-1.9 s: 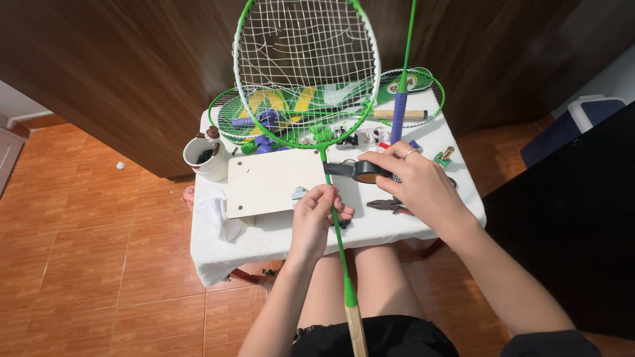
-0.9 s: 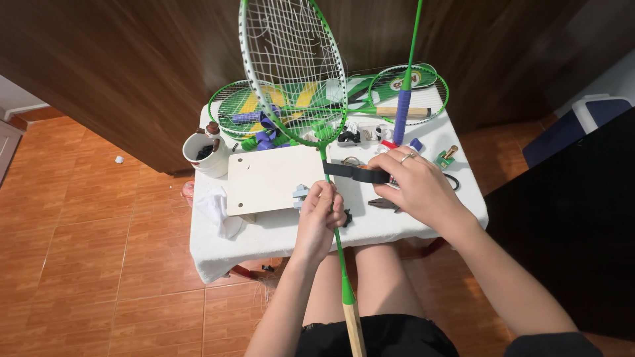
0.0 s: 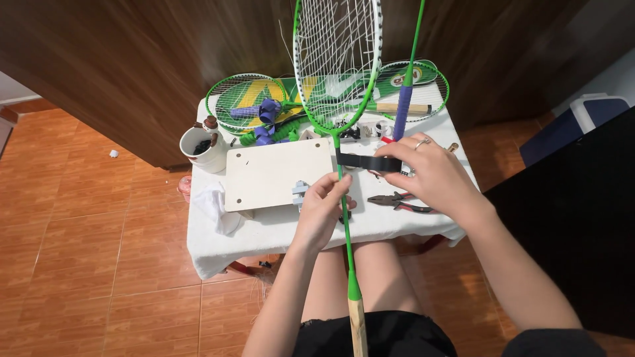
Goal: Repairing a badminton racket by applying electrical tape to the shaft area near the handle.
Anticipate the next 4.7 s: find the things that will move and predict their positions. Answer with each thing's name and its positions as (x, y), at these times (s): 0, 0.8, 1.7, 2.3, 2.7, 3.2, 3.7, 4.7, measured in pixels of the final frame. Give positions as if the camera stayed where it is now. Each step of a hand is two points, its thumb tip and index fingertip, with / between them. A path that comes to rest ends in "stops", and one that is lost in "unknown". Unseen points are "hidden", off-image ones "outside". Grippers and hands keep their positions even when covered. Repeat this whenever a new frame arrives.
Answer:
green and white badminton racket with broken strings and wooden handle: (338, 152) (339, 155) (329, 155) (327, 157) (322, 160) (331, 144) (343, 153) (333, 160)
roll of black electrical tape: (386, 164) (384, 169) (390, 176) (384, 175) (376, 178) (390, 160) (392, 172) (411, 180)
left hand: (339, 176)/(349, 179) (342, 180)/(349, 183) (336, 184)/(338, 189) (328, 185)/(338, 191) (323, 184)/(334, 187) (330, 166)/(341, 176) (338, 172)/(352, 183) (344, 190)/(344, 195)
right hand: (385, 177)/(382, 155) (384, 183)/(380, 161) (395, 192)/(392, 172) (390, 192)/(385, 170) (383, 195)/(378, 173) (394, 179)/(390, 154) (394, 188)/(391, 166) (411, 199)/(410, 176)

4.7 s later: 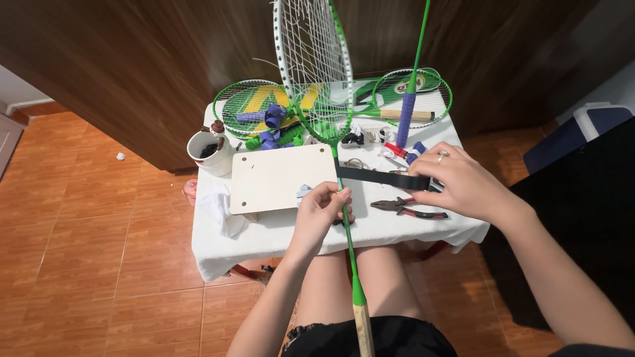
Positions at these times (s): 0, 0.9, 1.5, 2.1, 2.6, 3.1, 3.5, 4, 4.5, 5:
green and white badminton racket with broken strings and wooden handle: (336, 162) (343, 157) (341, 158) (344, 158) (347, 160) (347, 160) (347, 159) (347, 149) (344, 158) (341, 158)
left hand: (347, 191)/(347, 196) (345, 184)/(357, 187) (353, 185)/(347, 188) (349, 186)/(353, 190) (355, 186)/(360, 189) (352, 187)/(360, 190) (350, 187)/(357, 196) (346, 180)/(355, 184) (347, 187)/(353, 193) (341, 186)/(350, 192)
right hand: (413, 201)/(413, 178) (407, 197)/(415, 177) (402, 199)/(409, 179) (404, 199)/(410, 179) (403, 199)/(408, 179) (402, 200)/(407, 180) (404, 200)/(411, 181) (413, 192)/(426, 176) (405, 199)/(418, 185) (401, 199)/(410, 181)

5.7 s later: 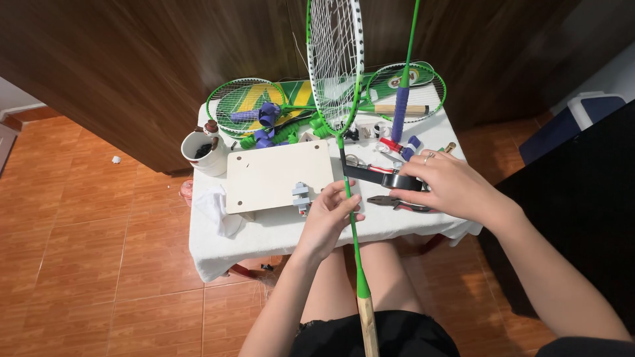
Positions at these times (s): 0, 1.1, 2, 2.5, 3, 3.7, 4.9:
green and white badminton racket with broken strings and wooden handle: (343, 157) (344, 158) (344, 136) (343, 153) (338, 151) (343, 156) (346, 151)
roll of black electrical tape: (405, 182) (397, 183) (420, 168) (410, 181) (402, 179) stops
left hand: (353, 196)/(356, 185) (347, 194)/(358, 194) (351, 175)/(353, 180) (346, 187)/(355, 185) (339, 180)/(351, 186) (350, 188)/(354, 190) (353, 187)/(356, 190)
right hand: (396, 198)/(405, 180) (395, 198)/(397, 178) (406, 183)/(424, 170) (400, 196)/(414, 184) (393, 193)/(406, 179) (392, 197)/(403, 183) (391, 196)/(400, 183)

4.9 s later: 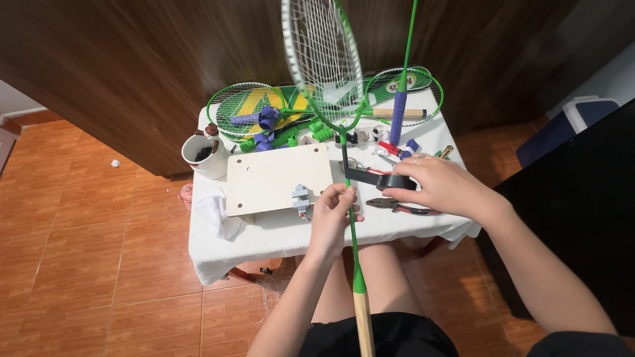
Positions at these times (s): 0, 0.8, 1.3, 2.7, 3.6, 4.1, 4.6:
green and white badminton racket with broken strings and wooden handle: (344, 153) (338, 145) (345, 152) (341, 141) (334, 143) (331, 152) (332, 164)
roll of black electrical tape: (398, 182) (385, 176) (408, 185) (397, 178) (387, 180) (394, 187) (387, 199)
left hand: (352, 188)/(355, 191) (338, 176)/(350, 183) (342, 183)/(352, 192) (337, 176)/(353, 181) (336, 177)/(343, 178) (331, 183)/(341, 188) (339, 206)/(341, 197)
right hand: (390, 197)/(398, 183) (380, 191)/(389, 177) (395, 202)/(406, 182) (387, 195)/(400, 183) (380, 196)/(392, 185) (384, 201)/(394, 195) (381, 214)/(389, 207)

